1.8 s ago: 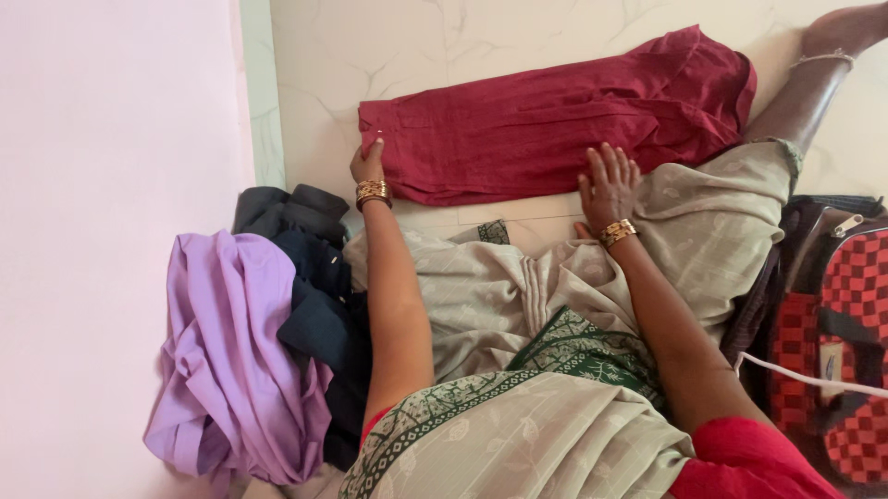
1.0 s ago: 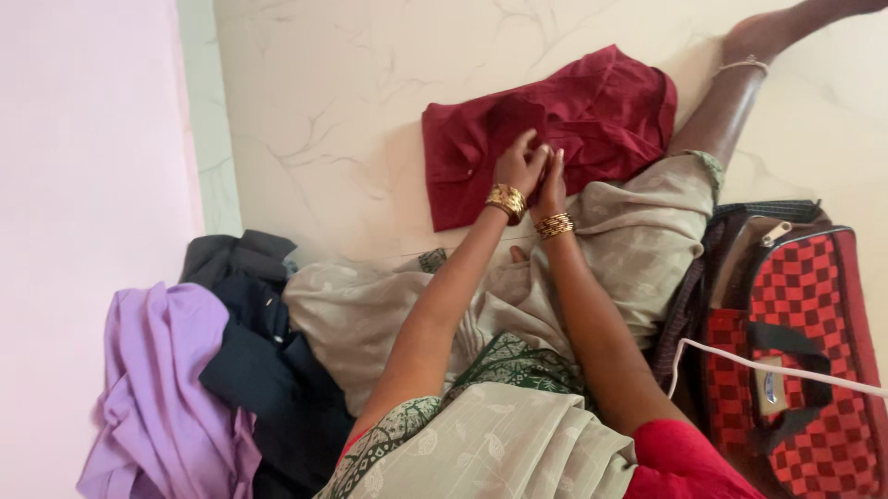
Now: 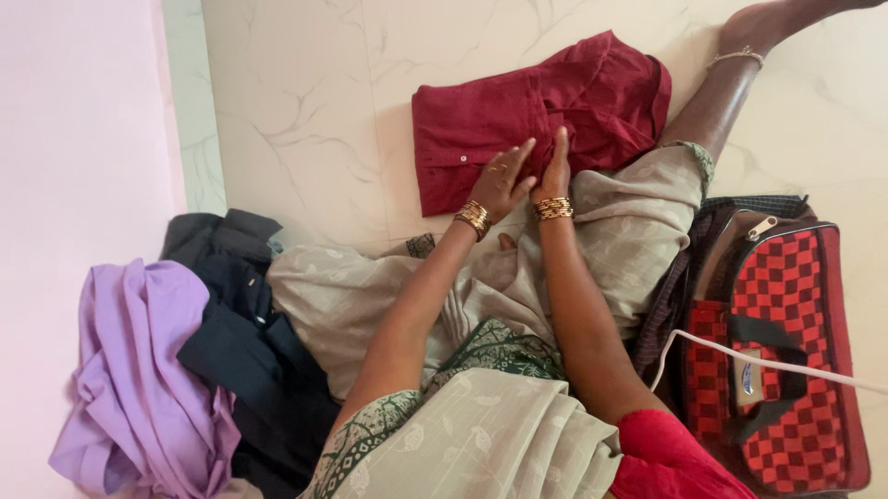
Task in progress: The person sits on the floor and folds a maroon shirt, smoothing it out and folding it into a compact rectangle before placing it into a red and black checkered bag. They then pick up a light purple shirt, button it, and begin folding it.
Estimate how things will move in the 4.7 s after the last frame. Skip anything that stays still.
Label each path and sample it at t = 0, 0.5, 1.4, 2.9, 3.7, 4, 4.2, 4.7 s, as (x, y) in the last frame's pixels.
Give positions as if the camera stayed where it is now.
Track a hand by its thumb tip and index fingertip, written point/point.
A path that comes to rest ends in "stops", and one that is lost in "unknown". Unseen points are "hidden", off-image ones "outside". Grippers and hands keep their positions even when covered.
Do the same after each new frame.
maroon shirt: (538, 122) (545, 128) (551, 130) (543, 137) (541, 137) (541, 137) (541, 142) (531, 145)
left hand: (535, 180)/(531, 141) (420, 194)/(397, 178) (457, 193)/(440, 178) (452, 200)/(440, 189) (451, 202)/(436, 187) (449, 201)/(436, 189) (440, 183)/(434, 186) (433, 172)/(426, 179)
right hand: (563, 137)/(557, 129) (536, 139)/(548, 120) (584, 150)/(588, 142) (567, 159)/(578, 160) (576, 146)/(579, 154) (571, 146)/(577, 142) (572, 149)/(579, 140) (503, 181)/(518, 146)

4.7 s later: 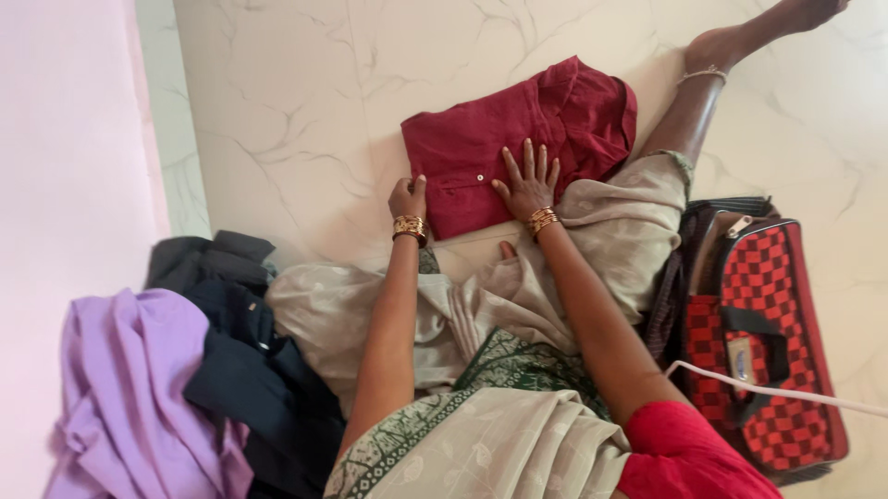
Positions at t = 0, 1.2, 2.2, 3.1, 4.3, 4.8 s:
maroon shirt: (518, 146) (431, 174) (430, 167) (432, 168) (438, 178) (442, 172)
left hand: (422, 175)/(415, 182) (341, 185)/(324, 156) (334, 179)/(308, 171) (360, 172)/(325, 145) (369, 170)/(343, 150) (372, 175)/(385, 169)
right hand: (492, 182)/(505, 147) (421, 226)/(424, 191) (453, 149)/(455, 121) (404, 200)/(404, 167) (426, 195)/(427, 173) (420, 182)/(415, 159)

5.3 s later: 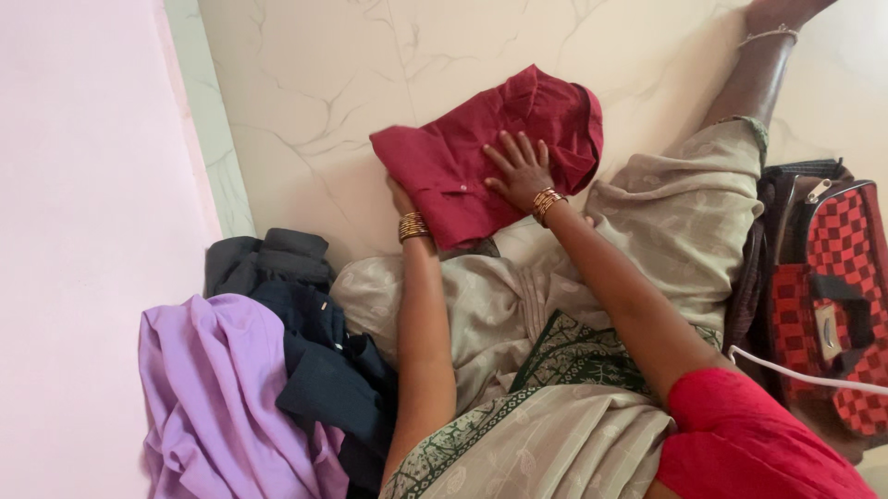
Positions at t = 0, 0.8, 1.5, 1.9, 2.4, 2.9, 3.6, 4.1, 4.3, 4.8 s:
maroon shirt: (493, 152) (505, 139) (503, 122) (501, 114) (474, 134) (464, 143) (483, 122) (511, 116) (510, 117) (516, 120)
left hand: (387, 170)/(407, 163) (421, 172)/(402, 169) (394, 113)/(387, 112) (399, 117)/(386, 115) (361, 130)/(356, 138) (387, 177)/(337, 169) (488, 105)/(445, 57) (506, 90)/(495, 55) (495, 107)/(467, 75) (501, 143)/(446, 101)
right hand: (484, 182)/(486, 146) (524, 119)/(542, 93) (458, 205)/(445, 188) (462, 203)/(451, 184) (438, 227)/(428, 210) (442, 197)/(439, 158) (484, 124)/(466, 115) (587, 108)/(553, 104) (588, 90)/(605, 75) (500, 126)/(505, 91)

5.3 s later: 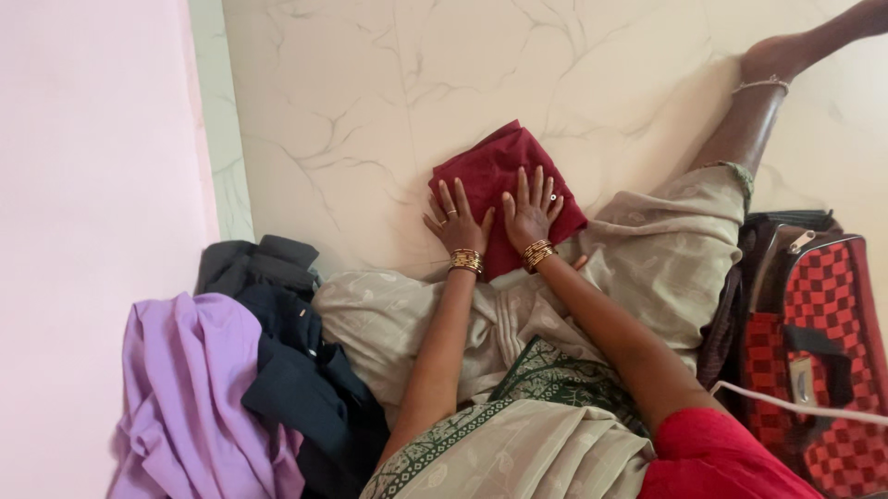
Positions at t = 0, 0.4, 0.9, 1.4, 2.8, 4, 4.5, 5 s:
maroon shirt: (505, 194) (502, 196) (493, 193) (496, 179) (474, 188) (474, 197) (465, 203) (456, 192)
left hand: (492, 209)/(455, 178) (495, 209)/(453, 178) (472, 215)/(436, 210) (465, 216)/(459, 205) (436, 216)/(415, 208) (409, 169)/(407, 175) (439, 224)/(416, 229) (439, 227)/(419, 213)
right hand: (500, 197)/(517, 170) (498, 175)/(514, 143) (516, 216)/(536, 171) (500, 223)/(491, 188) (493, 200)/(497, 166) (493, 176)/(499, 143) (494, 191)/(504, 158) (499, 199)/(512, 169)

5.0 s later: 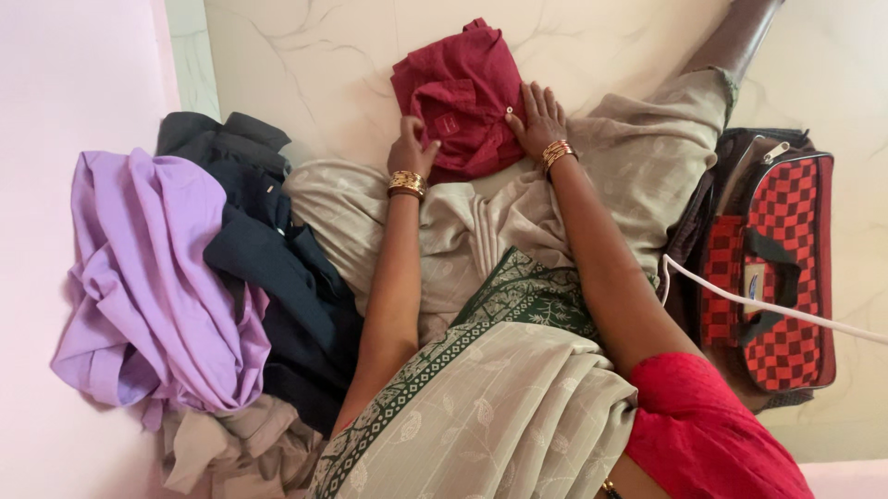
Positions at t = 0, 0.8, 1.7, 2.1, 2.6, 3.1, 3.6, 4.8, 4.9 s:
maroon shirt: (461, 103) (461, 106) (464, 114) (487, 106) (473, 113) (462, 110) (474, 122) (470, 123) (484, 128)
left hand: (437, 142)/(416, 122) (439, 151)/(405, 134) (446, 129)/(407, 122) (420, 117)/(389, 120) (447, 135)/(401, 129) (446, 141)/(403, 130) (446, 146)/(407, 128) (467, 141)/(446, 116) (482, 147)/(462, 122)
right hand: (507, 117)/(526, 83) (504, 124)/(524, 90) (506, 92)/(535, 79) (538, 106)/(534, 111) (527, 114)/(534, 129) (509, 105)/(529, 81) (517, 83)/(521, 104) (469, 170)/(477, 105) (487, 172)/(497, 113)

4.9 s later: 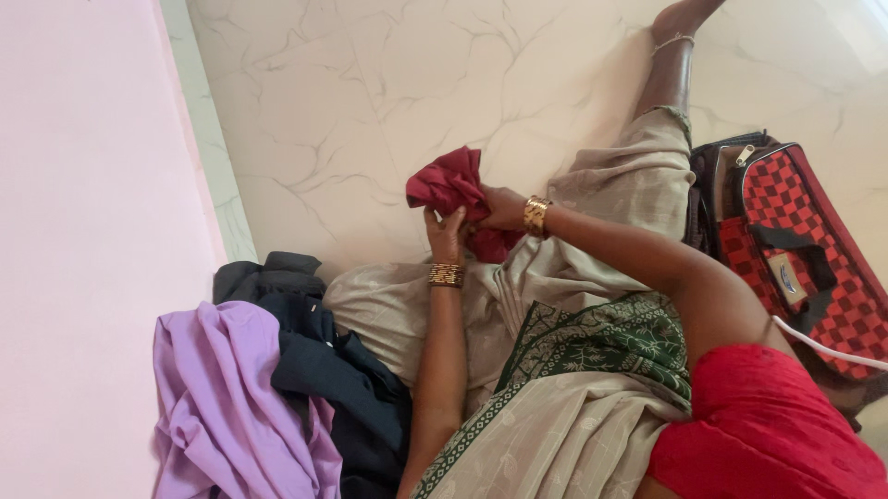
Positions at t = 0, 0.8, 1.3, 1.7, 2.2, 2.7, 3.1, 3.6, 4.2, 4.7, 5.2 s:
maroon shirt: (458, 194) (635, 202) (725, 268) (738, 257) (832, 214) (774, 284) (745, 250) (736, 248) hidden hidden hidden
red and black checkered bag: (791, 270) (791, 270) (791, 270) (827, 290) (830, 301) (811, 298) (823, 294) (830, 287) (825, 253) stops
light purple shirt: (233, 405) (233, 405) (233, 405) (233, 405) (233, 405) (233, 405) (233, 405) (233, 405) (233, 405) (233, 405) (269, 403)
left hand: (462, 209)/(440, 196) (572, 249)/(571, 226) (571, 248)/(573, 233) (698, 286)/(718, 273) (673, 292)/(685, 292) (665, 293)/(683, 284) (669, 291)/(688, 283) (678, 292)/(697, 284) (603, 249)/(609, 241) (312, 313)/(267, 312) (339, 274)/(323, 266)
right hand: (471, 228)/(464, 179) (665, 243)/(659, 204) (746, 306)/(744, 275) (768, 270)/(763, 257) (865, 255)/(887, 237) (801, 255)/(830, 233) (800, 240)/(838, 212) (731, 247)/(763, 212) (644, 178)/(651, 168) (584, 180)/(592, 170) (564, 180)/(563, 173)

